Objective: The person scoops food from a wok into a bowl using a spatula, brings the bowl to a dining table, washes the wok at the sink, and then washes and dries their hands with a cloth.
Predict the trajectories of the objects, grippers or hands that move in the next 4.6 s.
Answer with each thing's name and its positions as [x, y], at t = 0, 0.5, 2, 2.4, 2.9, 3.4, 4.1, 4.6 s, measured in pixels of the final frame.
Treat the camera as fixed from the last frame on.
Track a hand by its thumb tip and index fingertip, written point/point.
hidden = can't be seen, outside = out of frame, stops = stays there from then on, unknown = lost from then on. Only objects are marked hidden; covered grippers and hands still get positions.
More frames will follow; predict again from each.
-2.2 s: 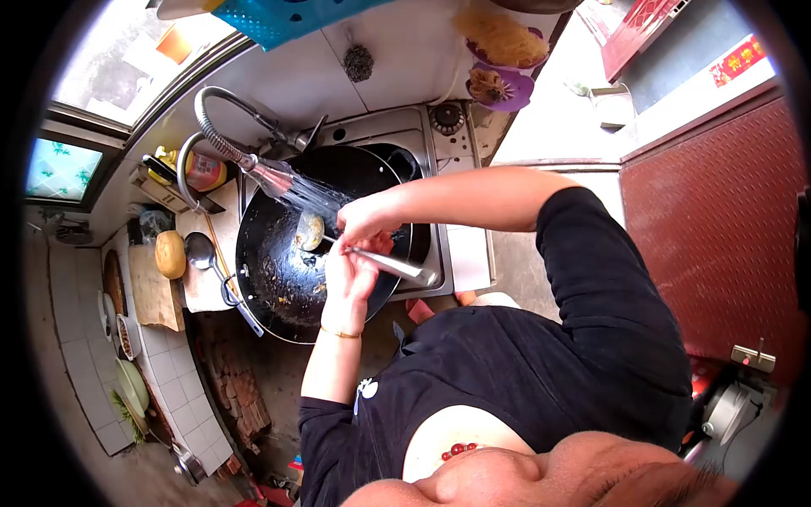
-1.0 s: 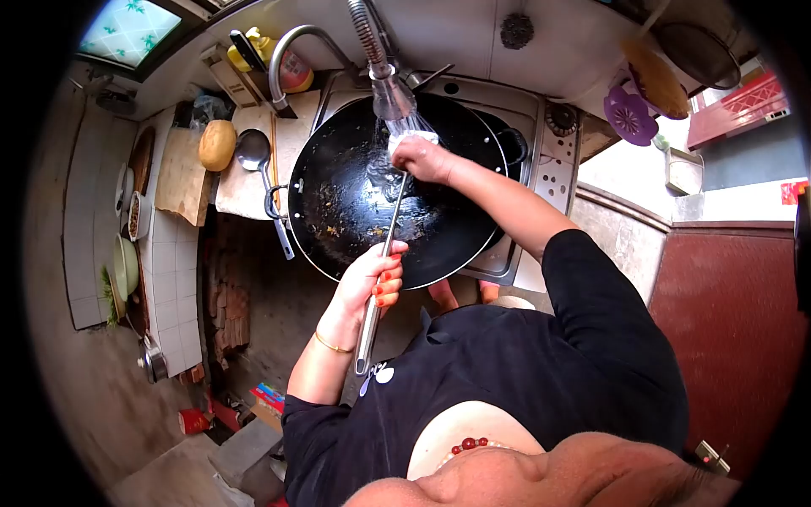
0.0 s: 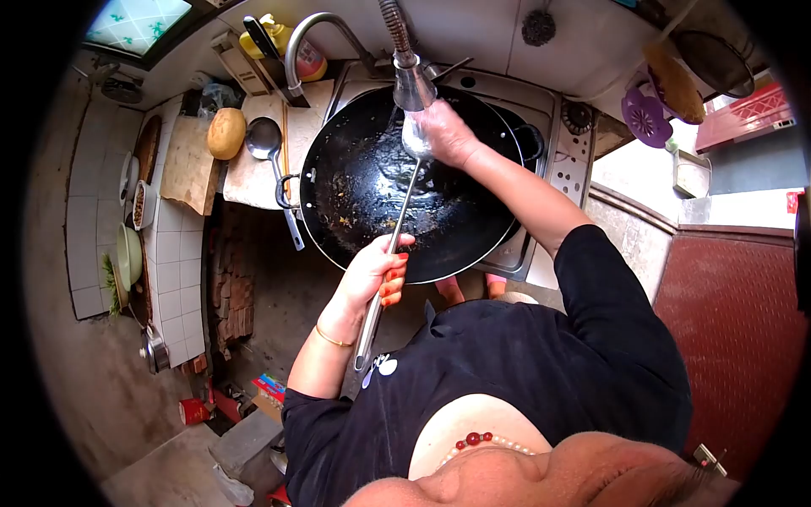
small beige scrubbing rag: [421, 123] [422, 127] [407, 131] [398, 137] [397, 133] [429, 122] [391, 137] [408, 131]
left hand: [403, 255]/[412, 241] [404, 250]/[411, 235] [407, 256]/[407, 229] [401, 260]/[404, 231] [397, 259]/[401, 230] [395, 264]/[396, 233] [396, 273]/[396, 244] [393, 265]/[389, 231]
right hand: [426, 129]/[415, 119] [424, 142]/[412, 133] [409, 136]/[400, 132] [398, 139]/[391, 140] [397, 134]/[392, 136] [429, 122]/[429, 119] [393, 137]/[386, 137] [420, 110]/[414, 115]

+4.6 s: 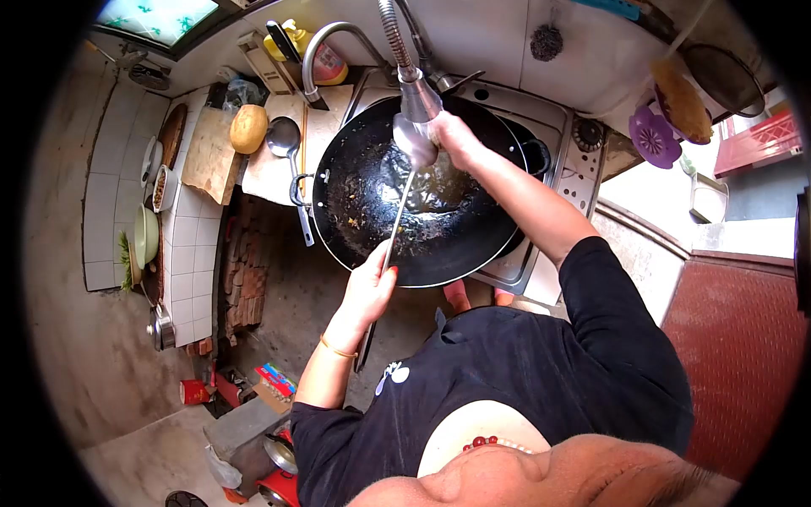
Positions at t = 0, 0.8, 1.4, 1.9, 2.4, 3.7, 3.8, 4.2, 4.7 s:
long metal spatula: [390, 247] [397, 258] [304, 202] [265, 175] [270, 166] stops
small beige scrubbing rag: [416, 141] [442, 134] [433, 154] [444, 179] [446, 152] [371, 203] [395, 176] [341, 189] [333, 184]
left hand: [391, 268]/[390, 235] [403, 290]/[406, 293] [282, 275]/[279, 269] [263, 198]/[260, 198] [274, 176]/[274, 173] [295, 169]/[303, 178] [295, 170]/[303, 178] [295, 170]/[305, 166] [299, 170]/[306, 164]
right hand: [429, 121]/[424, 126] [433, 124]/[423, 121] [431, 140]/[425, 139] [442, 166]/[437, 160] [451, 165]/[449, 148] [382, 203]/[370, 195] [404, 184]/[396, 177] [359, 194]/[348, 184] [340, 192]/[342, 183]

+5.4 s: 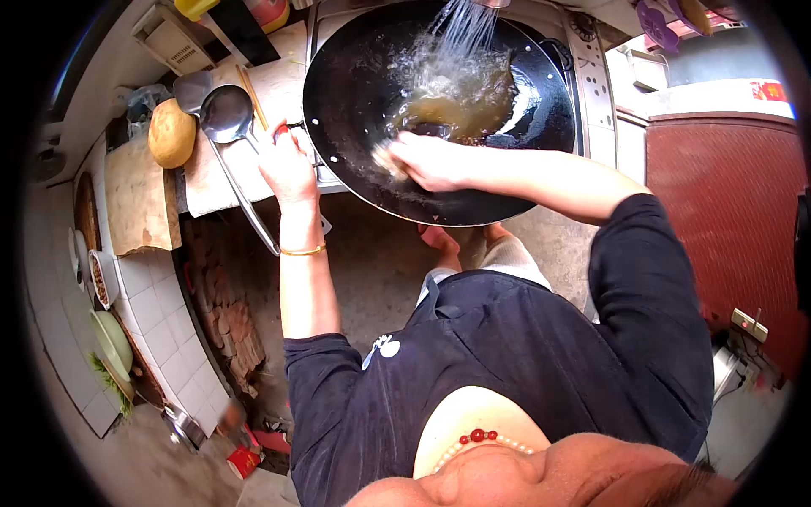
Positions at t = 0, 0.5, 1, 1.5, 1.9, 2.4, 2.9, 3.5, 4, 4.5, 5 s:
small beige scrubbing rag: [388, 158] [399, 132] [467, 126] [421, 176] [508, 84] [485, 61] [437, 78] [372, 108] [424, 84] [487, 120] [488, 129]
right hand: [411, 163]/[403, 156] [417, 145]/[409, 136] [475, 139]/[470, 131] [442, 184]/[432, 182] [515, 96]/[510, 91] [496, 69]/[490, 62] [473, 2]/outside [391, 110]/[379, 99] [436, 92]/[426, 83] [501, 126]/[494, 122] [499, 136]/[490, 131]

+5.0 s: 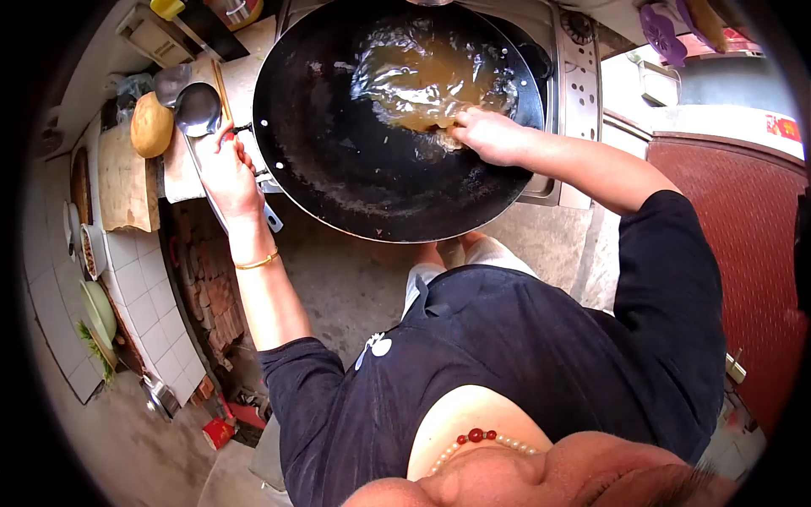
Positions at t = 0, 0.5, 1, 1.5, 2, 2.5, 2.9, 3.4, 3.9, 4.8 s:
large black wok: [398, 119] [400, 120] [401, 115] [404, 116] [409, 111] [415, 110] [404, 124] [347, 176] [339, 175] [405, 113]
small beige scrubbing rag: [449, 136] [419, 179] [425, 170] [462, 59] [498, 75] [530, 50] [514, 51] [455, 102] [453, 98] hidden
left hand: [234, 138]/[235, 122] [233, 135]/[236, 120] [233, 137]/[234, 119] [230, 137]/[235, 120] [233, 136]/[237, 119] [236, 141]/[247, 139] [208, 151]/[216, 149] [71, 155]/[100, 132] [59, 153]/[90, 122] [229, 152]/[243, 154]
right hand: [458, 144]/[451, 137] [433, 183]/[417, 176] [443, 172]/[429, 167] [475, 71]/[462, 59] [511, 88]/[507, 84] [546, 58]/[542, 51] [530, 57]/[525, 52] [469, 105]/[469, 108] [461, 100]/[462, 103] outside

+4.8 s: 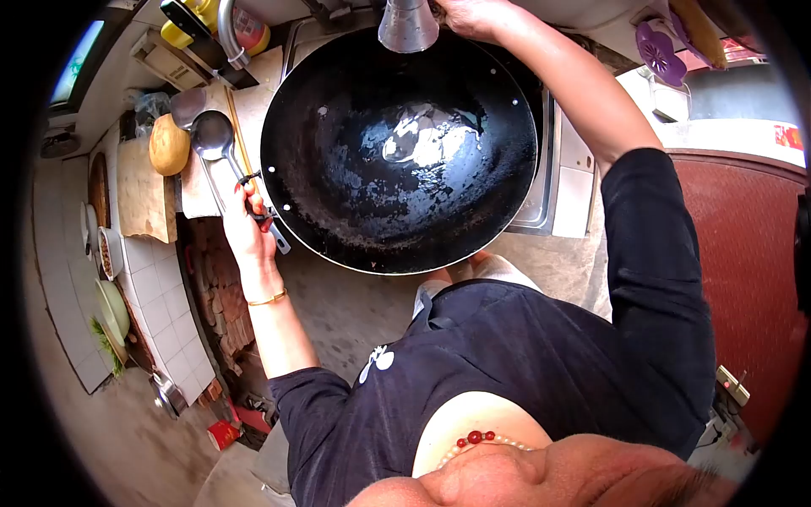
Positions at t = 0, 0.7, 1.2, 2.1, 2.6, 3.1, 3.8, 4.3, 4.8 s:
small beige scrubbing rag: hidden [374, 124] [415, 177] [412, 195] [429, 145] [411, 201] [411, 209] [361, 190] [373, 222]
right hand: [455, 9]/outside [395, 131]/[387, 123] [443, 176]/[430, 168] [432, 185]/[421, 180] [441, 160]/[429, 151] [432, 194]/[420, 188] [433, 200]/[421, 194] [384, 186]/[371, 180] [389, 216]/[375, 211]

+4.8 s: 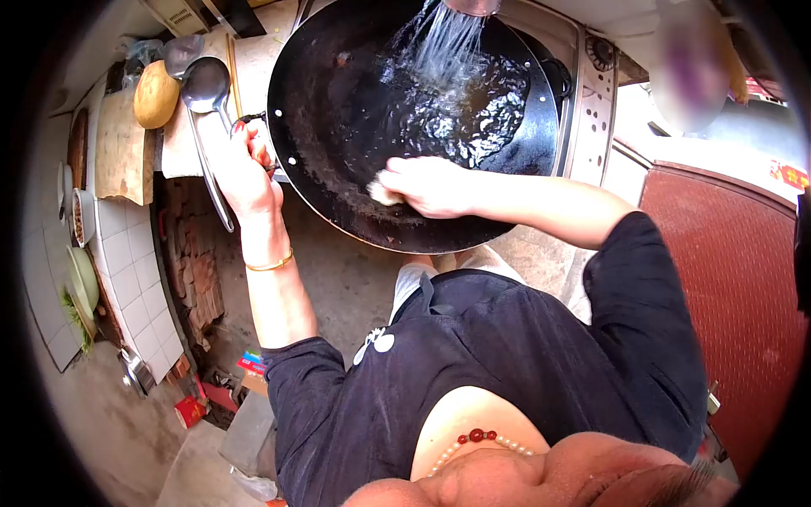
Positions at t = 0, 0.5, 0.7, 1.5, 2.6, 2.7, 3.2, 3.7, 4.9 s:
small beige scrubbing rag: [384, 191] [425, 153] [431, 59] [346, 16] [288, 158] [337, 208] [400, 71] [402, 225] hidden
right hand: [402, 186]/[387, 180] [438, 154]/[425, 146] [444, 75]/[432, 54] [358, 30]/[357, 15] [302, 176]/[312, 159] [353, 218]/[354, 202] [409, 94]/[407, 81] [424, 230]/[413, 219] [466, 41]/[452, 23]

